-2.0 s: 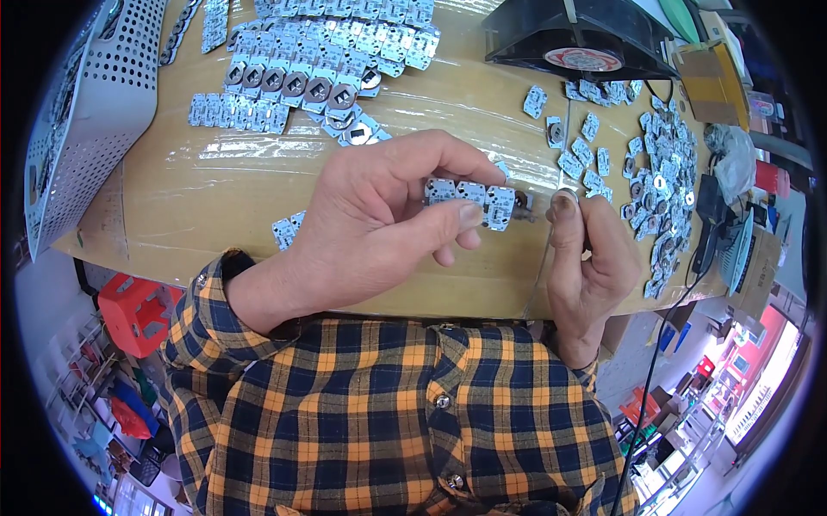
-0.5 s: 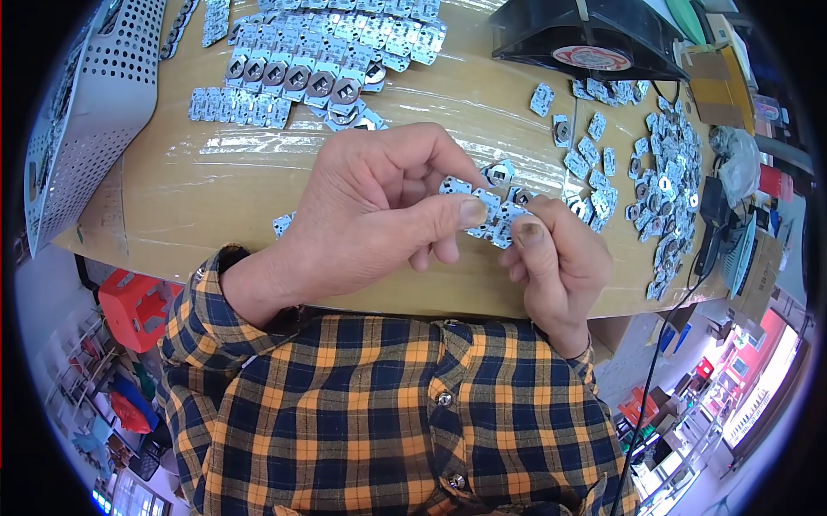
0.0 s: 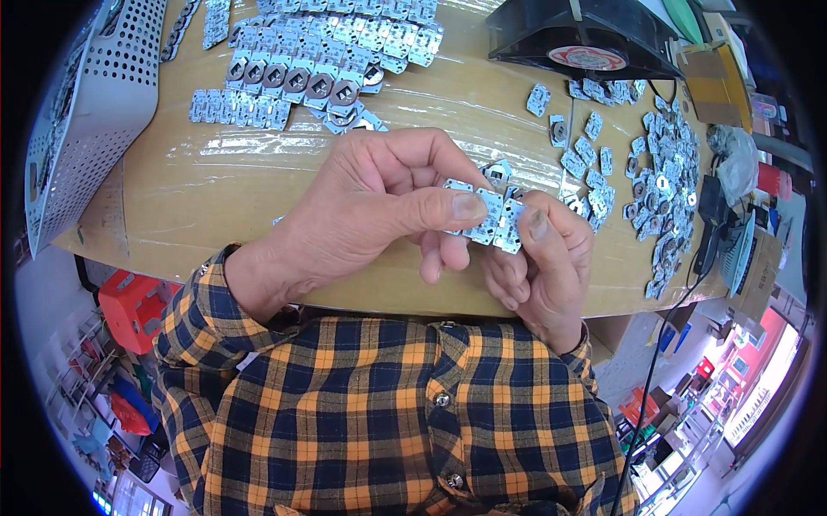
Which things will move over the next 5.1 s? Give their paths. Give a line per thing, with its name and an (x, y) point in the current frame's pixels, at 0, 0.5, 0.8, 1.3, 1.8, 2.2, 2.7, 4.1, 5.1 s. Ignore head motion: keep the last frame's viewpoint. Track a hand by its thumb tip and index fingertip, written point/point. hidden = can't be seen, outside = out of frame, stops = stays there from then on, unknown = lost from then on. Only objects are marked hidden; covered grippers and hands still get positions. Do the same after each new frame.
short strip of small circuit boards: (485, 215) (488, 210) (481, 206) (483, 200) (478, 218) (479, 194) (492, 209) (505, 237) (501, 211)
left hand: (476, 204)/(482, 197) (467, 209)/(487, 179) (465, 201)/(491, 177) (448, 201)/(487, 173) (447, 218)/(493, 208) (469, 206)/(489, 177) (484, 209)/(498, 186) (489, 232)/(497, 208) (464, 203)/(496, 180)
right hand: (538, 205)/(513, 244) (528, 201)/(515, 238) (486, 235)/(476, 262) (534, 202)/(518, 240) (528, 208)/(510, 242) (554, 209)/(565, 231) (566, 221)/(550, 235) (526, 234)/(510, 259) (533, 205)/(521, 243)

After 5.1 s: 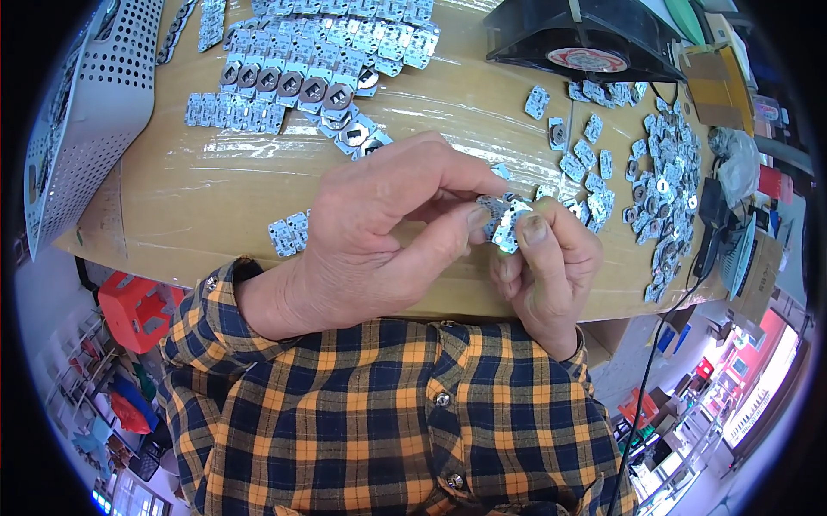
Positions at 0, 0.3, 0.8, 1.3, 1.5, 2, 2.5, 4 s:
short strip of small circuit boards: (499, 217) (506, 263) (504, 231) (501, 235) (510, 227) hidden hidden hidden
strip of small circuit boards: (289, 232) (289, 232) (289, 232) (289, 232) (289, 232) (382, 206) (394, 225) (514, 191)
left hand: (461, 208)/(494, 186) (486, 256)/(516, 247) (488, 234)/(500, 210) (497, 223)/(493, 216) (490, 257)/(498, 217) (377, 223)/(372, 182) (381, 234)/(380, 218) (473, 196)/(517, 169)
right hand: (531, 210)/(519, 248) (542, 202)/(526, 235) (521, 226)/(507, 244) (529, 217)/(502, 262) (540, 212)/(511, 250) (602, 198)/(578, 215) (588, 198)/(554, 211) (560, 186)/(537, 214)

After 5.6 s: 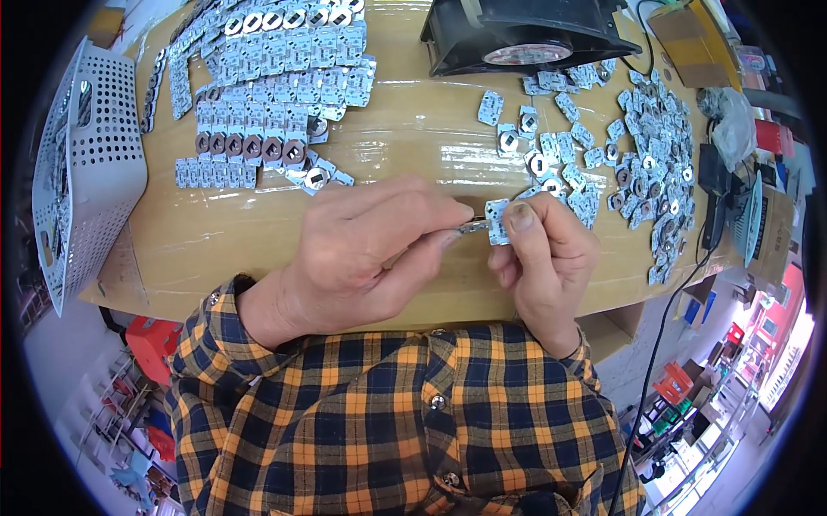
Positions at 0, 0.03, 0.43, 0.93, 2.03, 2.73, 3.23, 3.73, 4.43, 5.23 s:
strip of small circuit boards: (465, 228) (464, 228) (424, 227) (419, 233) (418, 220) (445, 228) (422, 218) (436, 242) (435, 217) (431, 202)
left hand: (433, 232)/(458, 209) (435, 233)/(459, 212) (446, 233)/(451, 218) (435, 246)/(442, 233) (448, 227)/(459, 202) (441, 231)/(470, 215) (443, 221)/(461, 193) (453, 255)/(477, 236) (462, 225)/(474, 217) (442, 211)/(452, 183)
right hand: (518, 205)/(501, 235) (515, 206)/(498, 235) (512, 233)/(509, 239) (485, 243)/(484, 252) (520, 195)/(499, 230) (510, 205)/(489, 239) (547, 205)/(549, 223) (487, 255)/(492, 268) (515, 194)/(500, 231) (508, 196)/(493, 235)

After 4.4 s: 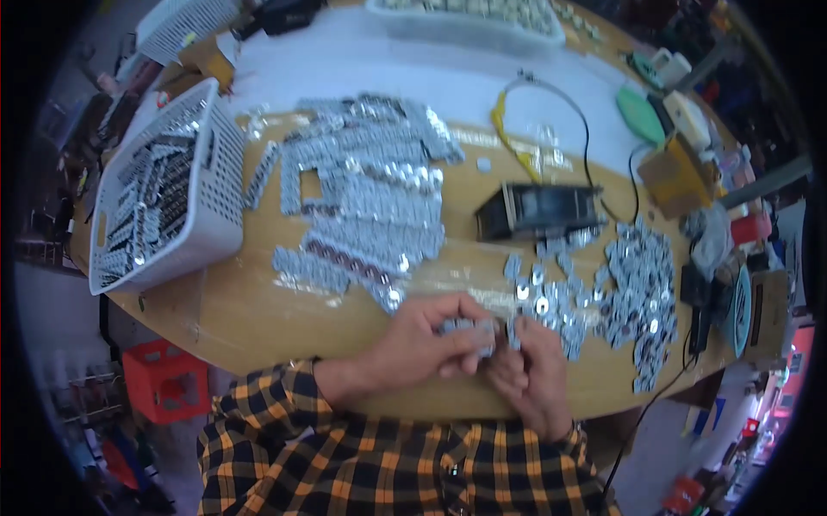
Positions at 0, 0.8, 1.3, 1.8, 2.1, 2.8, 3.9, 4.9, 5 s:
strip of small circuit boards: (468, 330) (467, 320) (478, 329) (482, 330) (487, 337) (490, 328) (490, 329) (500, 341) (499, 341)
left hand: (485, 336)/(493, 332) (473, 327)/(482, 308) (484, 336)/(501, 321) (484, 337)/(498, 320) (482, 334)/(490, 327) (470, 333)/(487, 313) (471, 332)/(487, 315) (496, 348)/(498, 345) (495, 345)/(498, 342)
right hand: (522, 318)/(510, 344) (517, 319)/(505, 346) (543, 315)/(542, 326) (508, 336)/(500, 346) (516, 333)/(502, 350) (521, 326)/(505, 348) (520, 325)/(504, 347) (524, 343)/(521, 364) (524, 342)/(521, 364)

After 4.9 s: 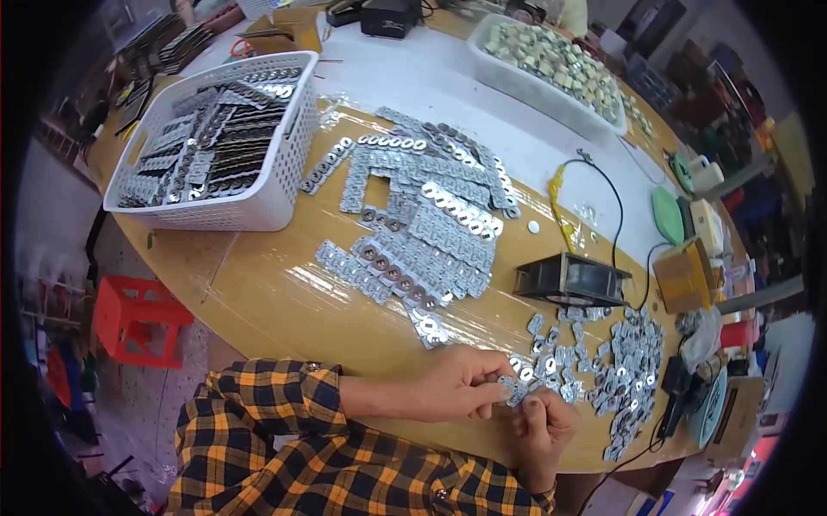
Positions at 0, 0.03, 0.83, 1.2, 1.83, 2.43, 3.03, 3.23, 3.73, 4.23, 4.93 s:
strip of small circuit boards: (512, 388) (511, 388) (510, 391) (508, 387) (518, 367) (515, 369) (519, 376) (518, 386) (514, 390) (521, 388) (506, 392)
left hand: (509, 393)/(510, 391) (510, 390)/(511, 388) (504, 396)/(515, 391) (500, 393)/(513, 386) (503, 378)/(516, 367) (497, 372)/(513, 360) (505, 378)/(517, 368) (505, 390)/(516, 382) (509, 379)/(506, 385) (499, 392)/(511, 377) (447, 336)/(472, 318)
right hand: (532, 394)/(523, 413) (531, 394)/(522, 413) (527, 395)/(518, 414) (513, 393)/(510, 405) (539, 370)/(520, 396) (530, 375)/(514, 397) (536, 385)/(526, 395) (526, 386)/(513, 401) (529, 382)/(507, 406) (538, 377)/(520, 401) (583, 382)/(569, 400)

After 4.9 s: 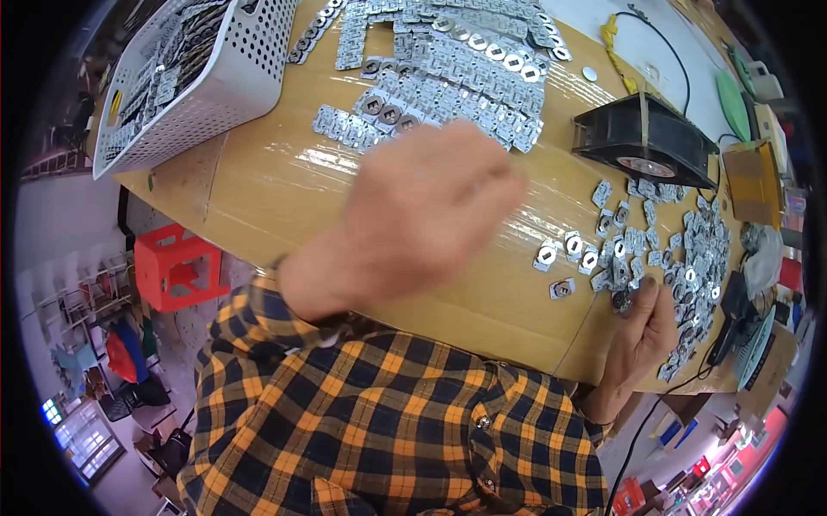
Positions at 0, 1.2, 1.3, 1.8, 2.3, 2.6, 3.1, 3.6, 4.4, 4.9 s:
circuit board strip with round battery holders: (394, 116) (496, 161) (489, 160) (492, 193) (519, 276) (523, 289) (538, 251) (567, 263) (569, 280) (541, 278)
left hand: (481, 207)/(514, 180) (483, 180)/(499, 147) (483, 178)/(499, 145) (494, 175)/(488, 181) (529, 289)/(534, 276) (532, 302)/(533, 290) (548, 265)/(565, 254) (541, 254)/(578, 243) (540, 267)/(574, 260) (556, 290)/(562, 284)
right hand: (650, 281)/(632, 301) (598, 269)/(571, 288) (598, 266)/(570, 286) (598, 275)/(570, 295) (578, 298)/(559, 314) (560, 308)/(549, 322) (610, 271)/(583, 303) (605, 269)/(579, 287) (610, 262)/(587, 283) (596, 289)/(574, 305)

